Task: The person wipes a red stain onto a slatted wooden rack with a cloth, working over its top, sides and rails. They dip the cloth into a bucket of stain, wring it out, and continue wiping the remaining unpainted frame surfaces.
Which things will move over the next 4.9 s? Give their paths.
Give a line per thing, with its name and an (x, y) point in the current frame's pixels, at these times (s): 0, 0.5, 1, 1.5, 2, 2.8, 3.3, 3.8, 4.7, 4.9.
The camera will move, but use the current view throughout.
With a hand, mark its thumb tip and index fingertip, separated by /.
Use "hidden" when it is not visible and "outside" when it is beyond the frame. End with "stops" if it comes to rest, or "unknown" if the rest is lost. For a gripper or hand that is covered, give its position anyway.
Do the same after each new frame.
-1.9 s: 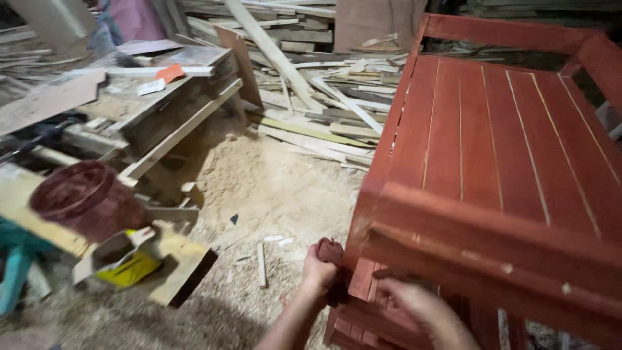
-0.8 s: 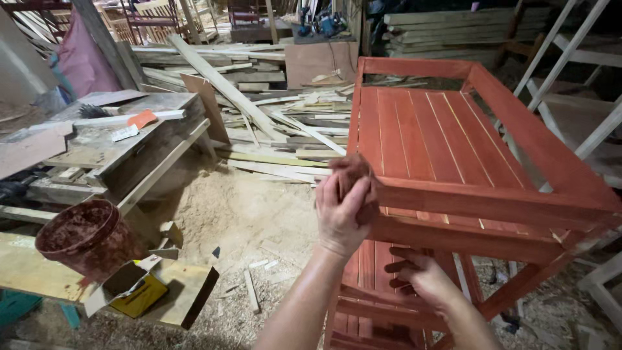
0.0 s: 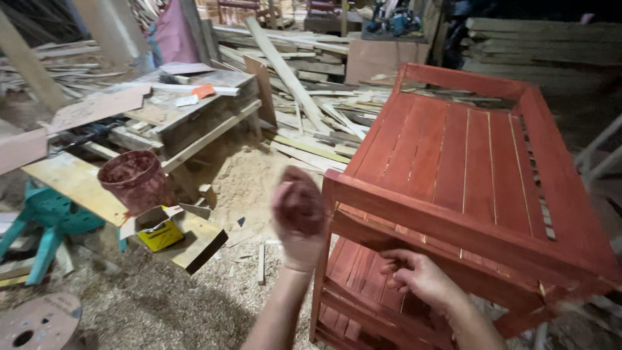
red-stained cloth: (298, 202) (307, 233) (317, 245) (316, 230) (483, 248) (383, 190) (476, 256) (465, 241) (352, 222) (411, 237)
left hand: (295, 191)/(295, 178) (315, 242)/(298, 221) (329, 244)/(308, 231) (334, 233)/(302, 215) (499, 286)/(523, 245) (393, 196)/(386, 189) (554, 297)/(570, 262) (477, 284)/(512, 285) (378, 240)/(375, 220) (432, 278)/(453, 255)
right hand: (398, 275)/(385, 257) (396, 297)/(378, 279) (388, 298)/(370, 278) (395, 293)/(379, 273) (410, 291)/(398, 278) (449, 296)/(432, 276) outside/(616, 265) outside/(588, 259) (594, 250)/(554, 246) outside/(574, 253)

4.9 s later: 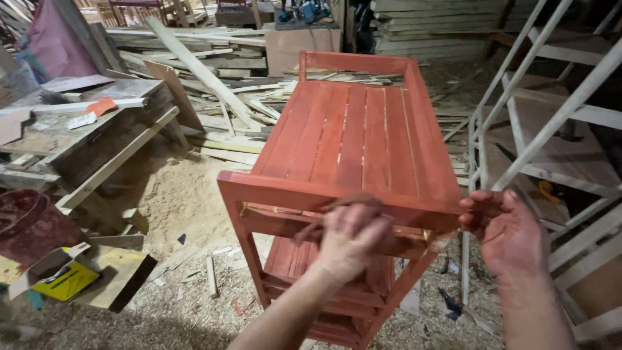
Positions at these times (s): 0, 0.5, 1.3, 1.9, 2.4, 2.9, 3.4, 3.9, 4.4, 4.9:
red-stained cloth: (348, 216) (379, 246) (359, 247) (374, 252) (349, 236) (275, 218) (325, 235) (379, 259) (376, 252) (405, 311)
left hand: (374, 249)/(386, 223) (413, 276)/(427, 266) (380, 268)/(396, 254) (400, 281)/(415, 276) (359, 267)/(376, 261) (273, 243)/(295, 231) (346, 250)/(337, 230) (437, 272)/(441, 248) (404, 282)/(410, 257) (393, 276)/(374, 262)
right hand: (513, 194)/(479, 198) (536, 201)/(500, 206) (485, 193)/(456, 200) (459, 189)/(440, 194) (417, 195)/(398, 207) (343, 200)/(326, 210) (391, 199)/(369, 209) (472, 198)/(448, 202) (460, 189)/(436, 197) (499, 198)/(468, 204)

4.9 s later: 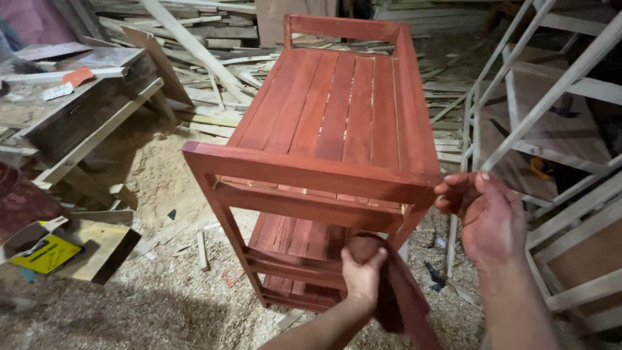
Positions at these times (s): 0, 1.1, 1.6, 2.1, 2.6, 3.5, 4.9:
red-stained cloth: (391, 284) (395, 232) (393, 183) (490, 214) (391, 196) (555, 234) (389, 252)
left hand: (381, 251)/(363, 238) (385, 201)/(407, 205) (399, 177)/(384, 150) (461, 221)/(456, 183) (288, 141)/(296, 118) (336, 148)/(348, 129) (369, 174)/(389, 160)
right hand: (484, 175)/(454, 181) (495, 181)/(465, 184) (396, 231)/(429, 160) (475, 220)/(521, 204) (374, 198)/(403, 186) (549, 219)/(613, 229) (371, 242)/(405, 242)

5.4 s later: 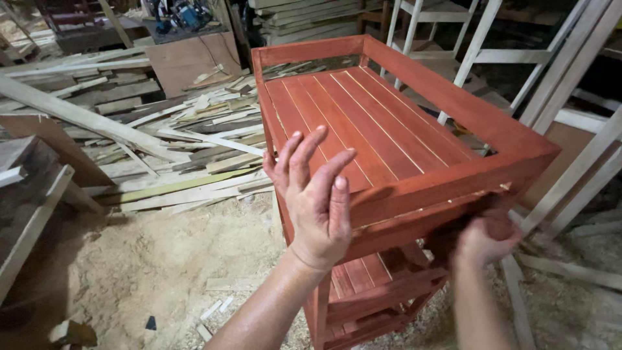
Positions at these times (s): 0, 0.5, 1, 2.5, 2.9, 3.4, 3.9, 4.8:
red-stained cloth: (486, 224) (493, 216) (442, 219) (460, 208) (467, 223) (448, 247) (466, 248) (459, 242)
left hand: (342, 176)/(354, 157) (318, 173)/(328, 154) (323, 171)/(331, 153) (465, 236)/(447, 176) (453, 234)/(460, 191) (454, 228)/(428, 208) (458, 254)/(440, 237) (468, 248)/(429, 233)
right hand: (487, 215)/(504, 213) (507, 201)/(540, 207) (432, 225)/(450, 204) (482, 223)/(478, 190) (465, 258)/(456, 235) (473, 233)/(446, 230) (514, 226)/(497, 222) (464, 204)/(469, 205)

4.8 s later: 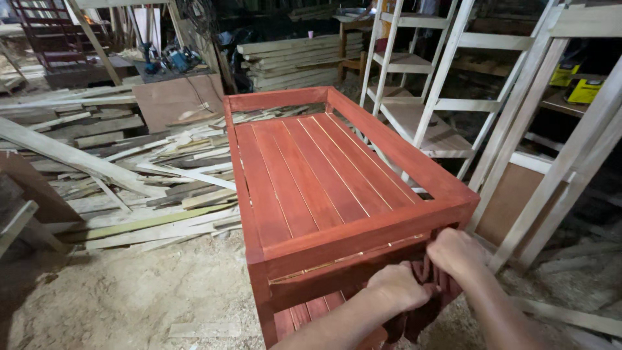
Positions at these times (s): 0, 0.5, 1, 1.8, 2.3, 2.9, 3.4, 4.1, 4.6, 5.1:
red-stained cloth: (433, 282) (433, 283) (435, 281) (478, 247) (423, 218) (335, 240) (313, 264) (244, 217) (192, 225) (128, 221)
left hand: (440, 289)/(403, 273) (444, 290)/(426, 273) (428, 296)/(409, 279) (462, 290)/(438, 263) (405, 268)/(406, 244) (331, 286)/(323, 268) (312, 281)/(302, 268) (229, 171)/(236, 170) (175, 193)/(186, 190) (112, 198)/(129, 189)
right hand: (437, 244)/(442, 244) (446, 235)/(429, 237) (459, 251)/(445, 245) (502, 228)/(508, 215) (430, 205)/(434, 189) (347, 217)/(342, 203) (333, 221)/(322, 207) (260, 184)/(262, 165) (201, 212)/(199, 192) (113, 260)/(120, 193)

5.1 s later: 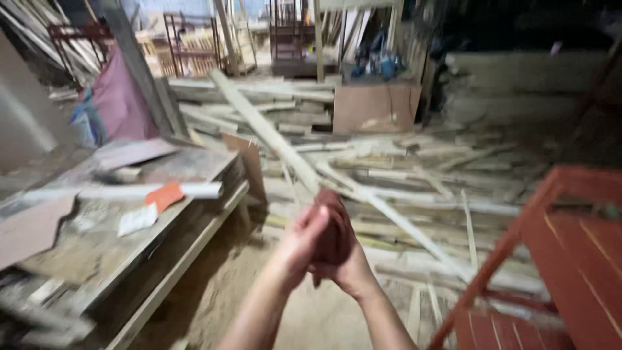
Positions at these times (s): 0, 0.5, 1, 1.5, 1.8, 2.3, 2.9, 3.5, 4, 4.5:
red-stained cloth: (329, 231) (417, 210) (578, 269) outside outside outside outside outside outside outside
left hand: (327, 207)/(337, 199) (421, 199)/(419, 182) (601, 286)/(592, 236) outside outside outside outside outside outside outside
right hand: (308, 263)/(330, 200) (405, 226)/(421, 197) (537, 273)/(567, 266) outside outside outside outside outside outside outside

